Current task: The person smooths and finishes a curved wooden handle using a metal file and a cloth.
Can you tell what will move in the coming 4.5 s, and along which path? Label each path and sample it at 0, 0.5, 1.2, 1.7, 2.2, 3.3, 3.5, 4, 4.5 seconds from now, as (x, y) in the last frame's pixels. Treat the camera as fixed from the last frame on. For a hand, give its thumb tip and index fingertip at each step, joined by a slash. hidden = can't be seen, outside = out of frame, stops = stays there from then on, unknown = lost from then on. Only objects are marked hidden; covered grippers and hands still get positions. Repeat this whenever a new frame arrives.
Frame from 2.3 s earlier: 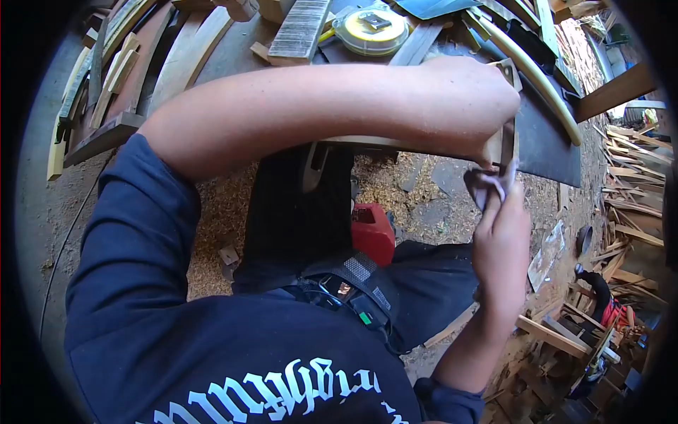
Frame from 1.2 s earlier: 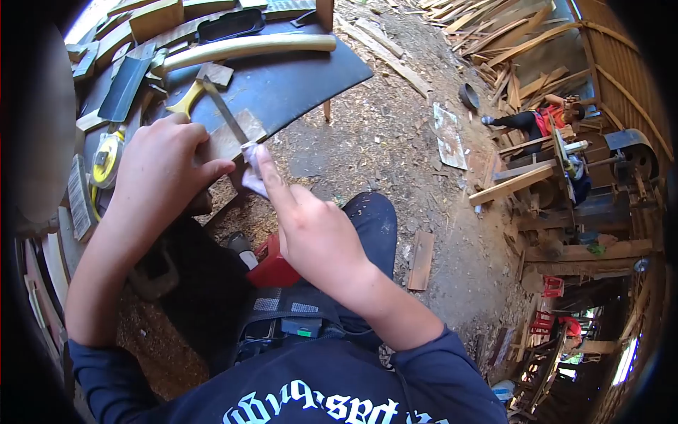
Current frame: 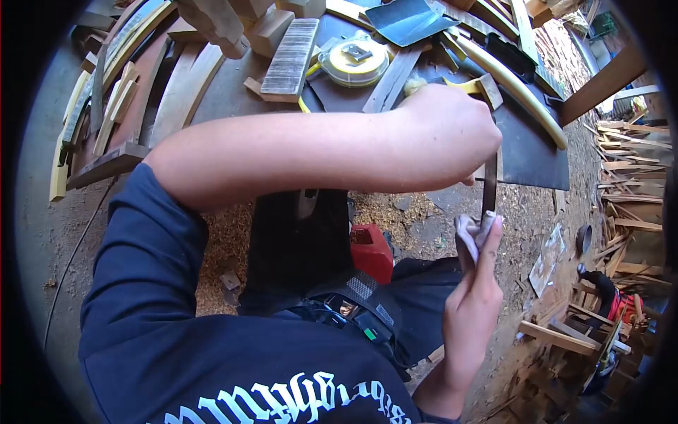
metal file with cloth-wrapped grip: (489, 198) (490, 190) (490, 194) (486, 205) (489, 197) (488, 171) (489, 164) (495, 148) (494, 157)
left hand: (463, 178)/(447, 147) (461, 175)/(453, 147) (458, 174)/(449, 145) (458, 180)/(441, 149) (454, 180)/(451, 150) (471, 182)/(465, 147) (470, 184)/(466, 148) (470, 182)/(465, 148) (464, 181)/(465, 142)
right hand: (472, 267)/(500, 215) (481, 257)/(501, 202) (478, 259)/(498, 206) (471, 286)/(497, 236) (471, 271)/(494, 220) (457, 253)/(497, 206) (461, 246)/(501, 194) (467, 230)/(503, 174) (463, 236)/(503, 187)

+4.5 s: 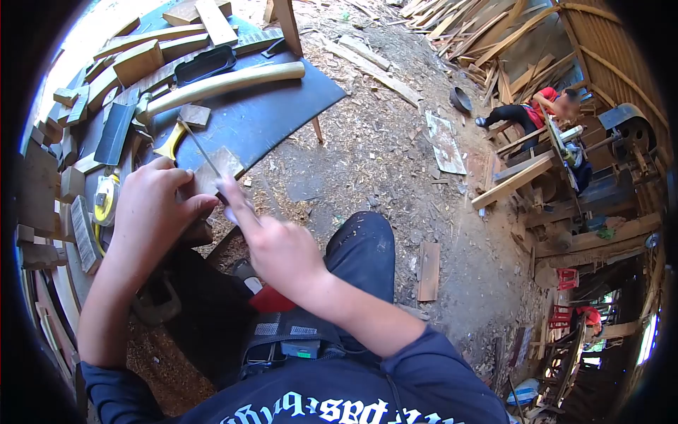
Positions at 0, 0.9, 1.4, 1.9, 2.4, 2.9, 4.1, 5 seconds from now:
metal file with cloth-wrapped grip: (212, 166) (224, 182) (221, 178) (209, 163) (211, 167) (220, 178) (238, 198) (236, 190)
left hand: (207, 207)/(185, 183) (209, 203)/(183, 188) (208, 206)/(187, 183) (209, 204)/(183, 193) (206, 205)/(185, 182) (210, 205)/(183, 191) (199, 210)/(181, 197) (196, 208)/(179, 190)
right hand: (259, 235)/(234, 178) (271, 249)/(246, 195) (274, 246)/(246, 189) (263, 229)/(234, 172) (260, 231)/(233, 177) (268, 249)/(243, 194) (278, 245)/(239, 201) (278, 235)/(237, 190)

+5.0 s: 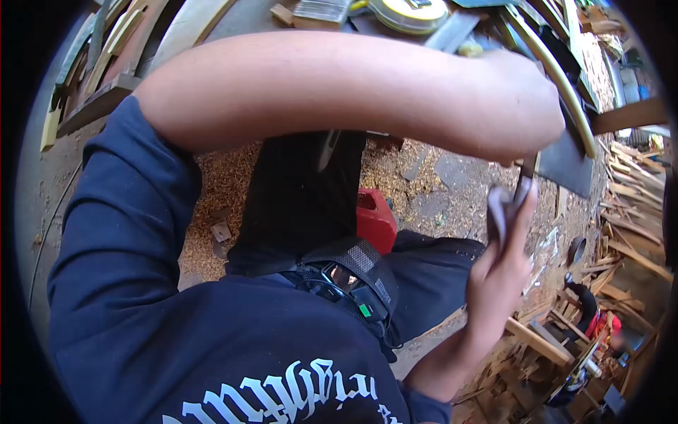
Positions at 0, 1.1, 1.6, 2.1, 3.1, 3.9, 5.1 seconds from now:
metal file with cloth-wrapped grip: (524, 180) (524, 192) (527, 190) (528, 162) (514, 187) (515, 188) (528, 171)
right hand: (503, 242)/(532, 187) (498, 260)/(533, 210) (506, 246)/(536, 197) (511, 221)/(537, 167) (475, 230)/(517, 206) (474, 243)/(517, 206) (486, 248)/(529, 203)

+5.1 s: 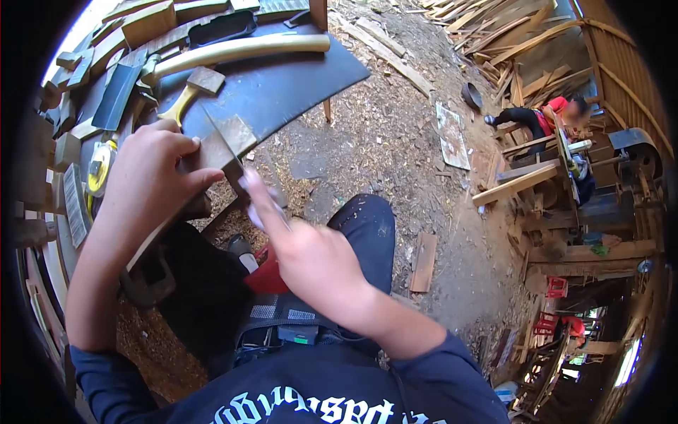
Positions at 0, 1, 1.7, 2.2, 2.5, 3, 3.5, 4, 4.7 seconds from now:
metal file with cloth-wrapped grip: (235, 158) (252, 179) (230, 150) (244, 170) (220, 132) (228, 147) (249, 177) (241, 164) (243, 170)
right hand: (284, 235)/(259, 175) (300, 259)/(281, 199) (278, 231)/(256, 161) (289, 249)/(269, 192) (268, 211)/(242, 146) (279, 232)/(257, 167) (292, 256)/(273, 195) (283, 243)/(266, 180) (290, 255)/(266, 189)

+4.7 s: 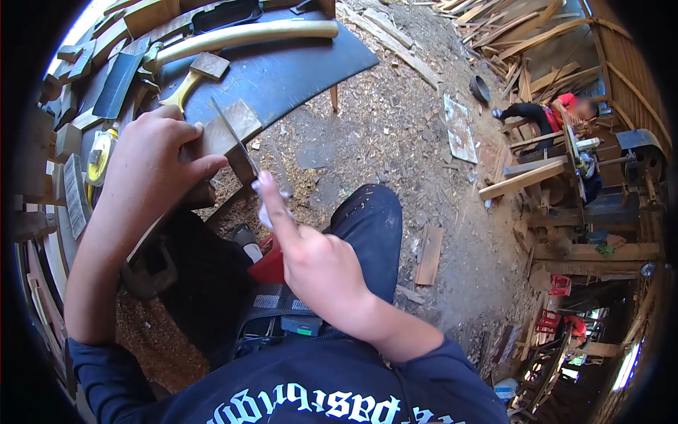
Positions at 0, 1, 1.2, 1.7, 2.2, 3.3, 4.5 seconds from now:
metal file with cloth-wrapped grip: (247, 156) (230, 128) (240, 145) (241, 146) (225, 122) (248, 157) (240, 144)
right hand: (294, 244)/(270, 175) (283, 210)/(258, 141) (283, 233)/(263, 165) (289, 236)/(266, 166) (271, 198)/(251, 135) (293, 240)/(272, 176) (285, 233)/(267, 164)

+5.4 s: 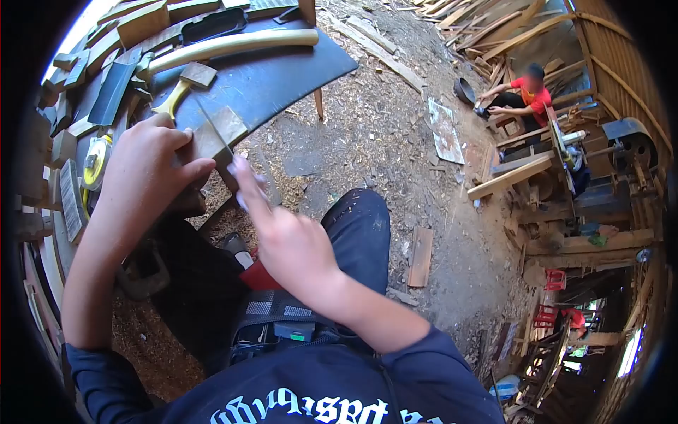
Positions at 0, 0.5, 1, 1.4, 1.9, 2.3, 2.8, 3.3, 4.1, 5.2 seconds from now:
metal file with cloth-wrapped grip: (225, 144) (236, 162) (240, 165) (239, 167) (233, 155) (226, 145) (215, 128) (210, 120) (216, 129) (239, 164)
right hand: (269, 219)/(250, 158) (273, 233)/(253, 171) (275, 230)/(254, 171) (278, 238)/(259, 179) (274, 231)/(257, 169) (270, 223)/(248, 159) (261, 202)/(237, 139) (258, 195)/(233, 132) (261, 203)/(240, 135) (284, 235)/(259, 175)

